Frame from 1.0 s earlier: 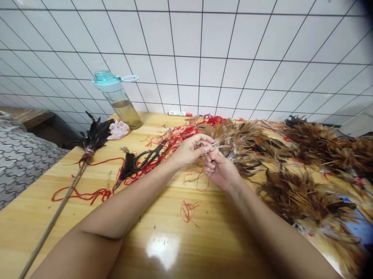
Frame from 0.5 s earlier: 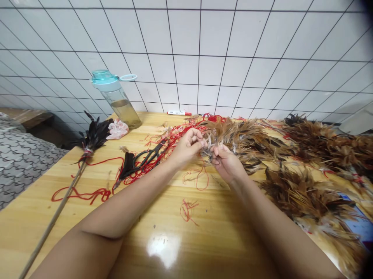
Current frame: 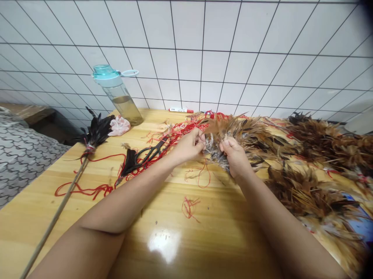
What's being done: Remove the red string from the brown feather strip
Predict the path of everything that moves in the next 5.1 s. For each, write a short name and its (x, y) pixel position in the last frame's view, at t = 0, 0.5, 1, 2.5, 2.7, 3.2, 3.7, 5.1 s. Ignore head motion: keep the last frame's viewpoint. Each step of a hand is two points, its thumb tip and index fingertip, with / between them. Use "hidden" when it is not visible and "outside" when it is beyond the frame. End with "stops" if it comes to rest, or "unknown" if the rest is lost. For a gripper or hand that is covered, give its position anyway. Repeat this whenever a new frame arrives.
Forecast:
left hand: (204, 145)/(205, 142) (214, 147)/(208, 155) (214, 155)/(211, 158) (217, 151)/(216, 154) (215, 147)/(210, 151) (213, 149)/(214, 147) (209, 149)/(217, 151) (214, 152)/(216, 146)
right hand: (222, 140)/(222, 152) (214, 145)/(216, 156) (227, 144)/(224, 150) (213, 150)/(219, 148) (212, 151)/(215, 148) (210, 154)/(214, 150) (209, 154)/(212, 151) (208, 153)/(213, 155)

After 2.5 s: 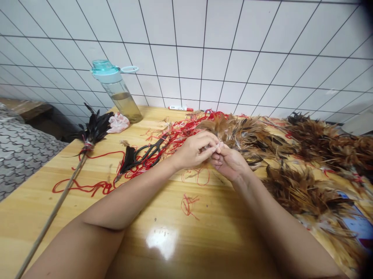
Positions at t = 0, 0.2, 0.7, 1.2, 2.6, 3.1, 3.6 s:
left hand: (217, 150)/(216, 152) (215, 145)/(210, 149) (213, 147)/(214, 145) (209, 147)/(217, 150) (213, 150)/(215, 144) (213, 146)/(214, 147) (207, 145)/(211, 143)
right hand: (213, 148)/(219, 147) (212, 149)/(215, 146) (210, 152)/(214, 148) (209, 152)/(212, 149) (208, 151)/(213, 153) stops

